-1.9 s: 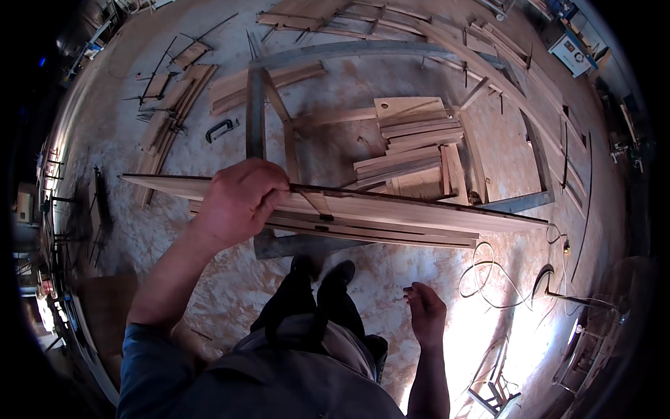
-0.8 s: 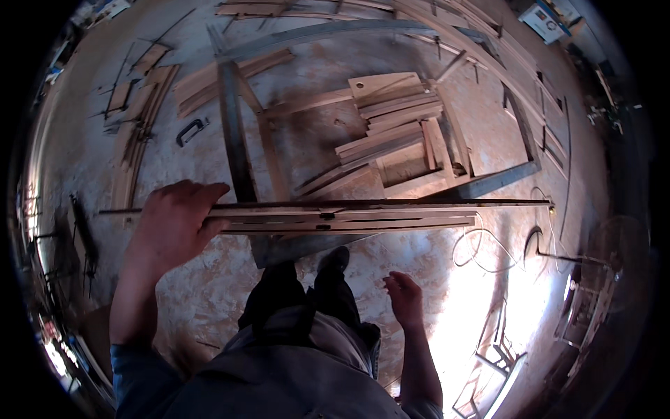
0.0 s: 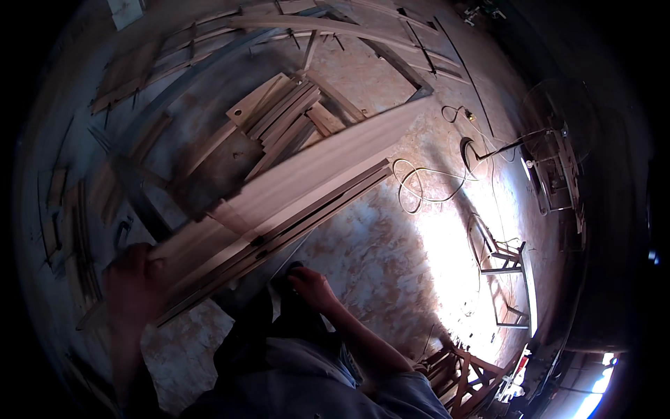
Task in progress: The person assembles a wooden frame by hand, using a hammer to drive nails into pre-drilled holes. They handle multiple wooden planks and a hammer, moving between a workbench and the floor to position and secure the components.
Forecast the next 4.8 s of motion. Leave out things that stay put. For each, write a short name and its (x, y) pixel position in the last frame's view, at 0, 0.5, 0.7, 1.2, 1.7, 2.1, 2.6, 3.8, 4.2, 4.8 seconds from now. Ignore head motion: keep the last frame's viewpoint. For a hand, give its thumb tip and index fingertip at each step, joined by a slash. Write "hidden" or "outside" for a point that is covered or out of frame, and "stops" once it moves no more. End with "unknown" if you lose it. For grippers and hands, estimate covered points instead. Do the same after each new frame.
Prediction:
large wooden panel: (254, 207) (253, 171) (247, 182) (248, 201) (238, 208) stops
left hand: (155, 263)/(148, 250) (151, 173)/(141, 179) (159, 172)/(153, 168) (177, 180)/(175, 182) (173, 181)/(166, 173) (134, 308)/(123, 301) (316, 407)/(314, 404) outside outside outside
right hand: (291, 278)/(294, 270) (305, 237)/(305, 238) (305, 236)/(302, 238) (314, 237)/(310, 240) (323, 233)/(319, 240) (327, 250)/(326, 254) (263, 275)/(269, 280) outside outside unknown

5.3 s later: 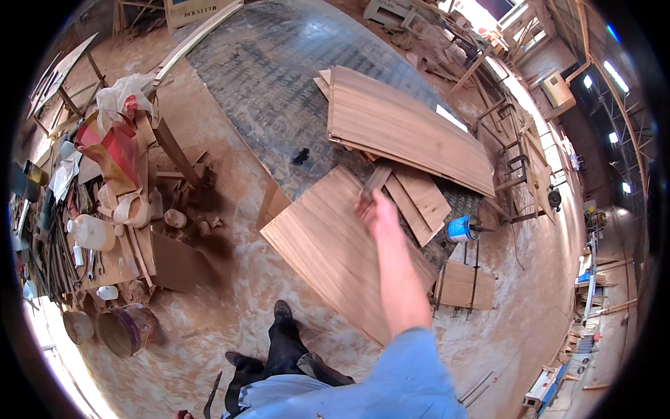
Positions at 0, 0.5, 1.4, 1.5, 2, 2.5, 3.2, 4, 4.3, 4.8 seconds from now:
short wooden batten with tenons: (377, 180) (250, 306) outside outside hidden hidden hidden hidden hidden hidden
left hand: (188, 413)/(186, 409) (186, 384)/(181, 369) outside outside unknown
right hand: (376, 190)/(363, 192) (255, 352)/(253, 342) (105, 381)/(110, 385) (94, 376)/(100, 380) unknown

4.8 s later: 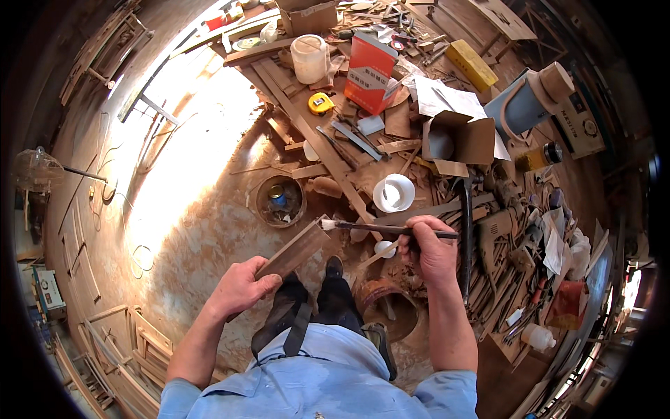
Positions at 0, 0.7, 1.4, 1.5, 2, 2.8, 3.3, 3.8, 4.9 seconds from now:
short wooden batten with tenons: (290, 257) (258, 259) (254, 263) (252, 260) (194, 239) (219, 226) (218, 232) (213, 237) (215, 236)
long-handled glue brush: (387, 228) (383, 241) (379, 242) (411, 223) (410, 203) (428, 199) (368, 232) (373, 231) (347, 256)
left hand: (277, 278)/(272, 276) (246, 276)/(246, 248) (244, 279)/(246, 252) (239, 277)/(241, 251) (178, 237)/(188, 223) (215, 234)/(210, 211) (219, 245)/(211, 212) (209, 253)/(203, 219) (210, 229)/(210, 224)
right hand: (414, 221)/(407, 224) (400, 244)/(396, 241) (387, 250)/(386, 244) (427, 226)/(419, 225) (408, 203)/(408, 197) (465, 201)/(456, 205) (390, 221)/(383, 226) (392, 224)/(386, 227) (351, 262)/(350, 261)

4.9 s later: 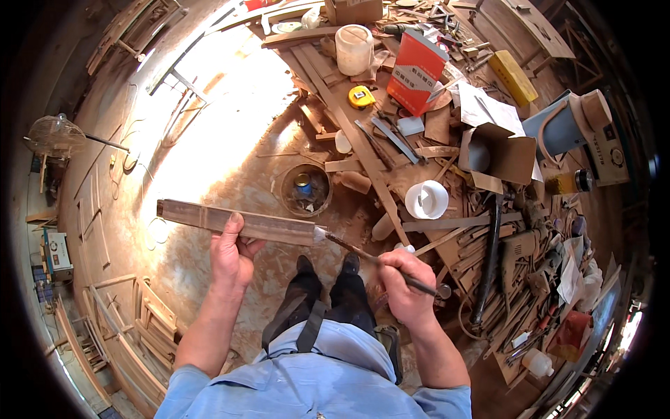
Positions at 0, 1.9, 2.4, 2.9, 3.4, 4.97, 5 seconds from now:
large wooden panel: hidden (165, 394) (165, 394) (165, 394) (165, 394) (153, 403) (153, 402)
short wooden batten with tenons: (239, 223) (174, 311) (171, 388) (147, 381) (142, 372) (117, 393) (116, 394)
black claw hammer: (492, 249) hidden hidden (139, 385) (133, 378) (121, 406) (120, 408)
left hand: (235, 215)/(235, 209) (182, 312)/(182, 301) (168, 381)/(170, 382) (151, 378)/(151, 376) (154, 386)/(152, 386) outside outside
right hand: (381, 268)/(380, 267) (416, 250)/(425, 236) (191, 344)/(195, 330) (144, 380)/(146, 376) (147, 376)/(145, 373) (112, 391)/(118, 393) (111, 392)/(116, 395)

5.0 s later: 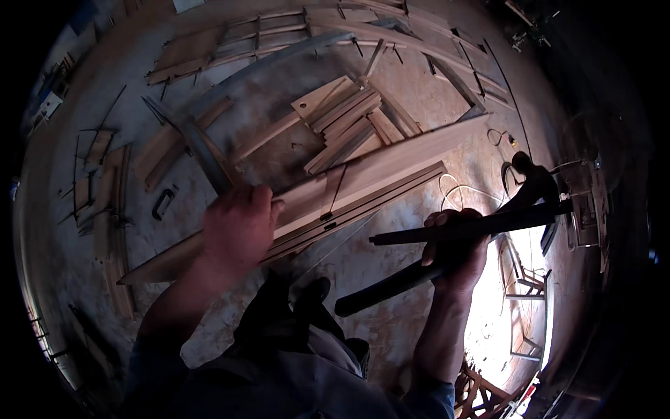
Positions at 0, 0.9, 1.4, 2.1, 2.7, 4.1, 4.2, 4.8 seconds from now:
large wooden panel: (322, 192) (322, 218) (322, 225) (325, 227) (326, 228) (321, 226) (320, 226) (302, 231)
short wooden batten with tenons: (468, 226) (482, 211) (474, 211) (484, 210) (481, 221) (474, 242) (473, 239) (435, 205)
black claw hammer: (461, 253) (506, 196) (504, 188) (508, 200) (514, 207) (517, 216) (517, 216) (440, 187)
left hand: (277, 208)/(263, 198) (296, 242)/(291, 239) (303, 250)/(298, 231) (305, 254)/(300, 237) (307, 257)/(303, 240) (364, 257)/(326, 254) (364, 255)/(327, 254) (364, 225)/(333, 228)
right hand: (490, 233)/(461, 207) (511, 210)/(480, 176) (476, 239)/(477, 170) (517, 211)/(482, 170) (513, 222)/(472, 182) (484, 253)/(458, 199) (483, 250)/(458, 195) (404, 213)/(389, 186)

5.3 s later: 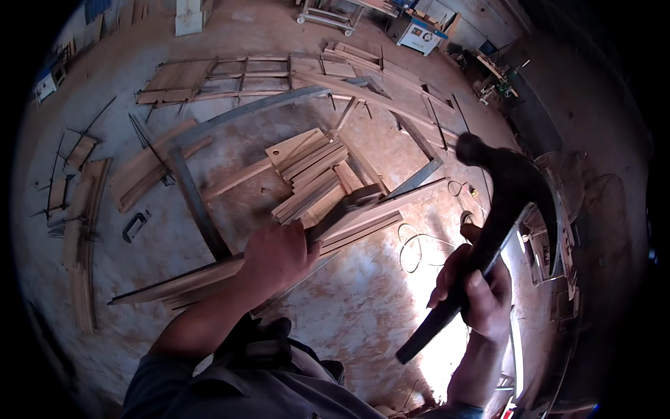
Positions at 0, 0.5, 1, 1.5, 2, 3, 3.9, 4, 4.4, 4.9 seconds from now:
short wooden batten with tenons: (341, 215) (311, 233) (309, 231) (305, 231) (302, 233) (307, 235) stops
black claw hammer: (487, 241) (428, 250) (379, 245) (363, 237) (358, 236) (361, 239) (362, 231) (381, 209) (385, 187) (381, 187)
left hand: (313, 244)/(292, 242) (310, 243)/(287, 236) (309, 241)/(284, 234) (304, 240)/(282, 231) (301, 240)/(280, 230) (306, 242)/(282, 229) (302, 242)/(282, 233) (302, 242)/(281, 231) (311, 250)/(305, 221) (272, 282)/(271, 270)
right hand: (476, 269)/(460, 233) (421, 269)/(423, 254) (381, 266)/(388, 266) (364, 257)/(376, 262) (362, 253)/(376, 257) (365, 259)/(381, 261) (366, 256)/(384, 259) (377, 227)/(391, 230) (369, 190)/(373, 183) (364, 193)/(372, 188)

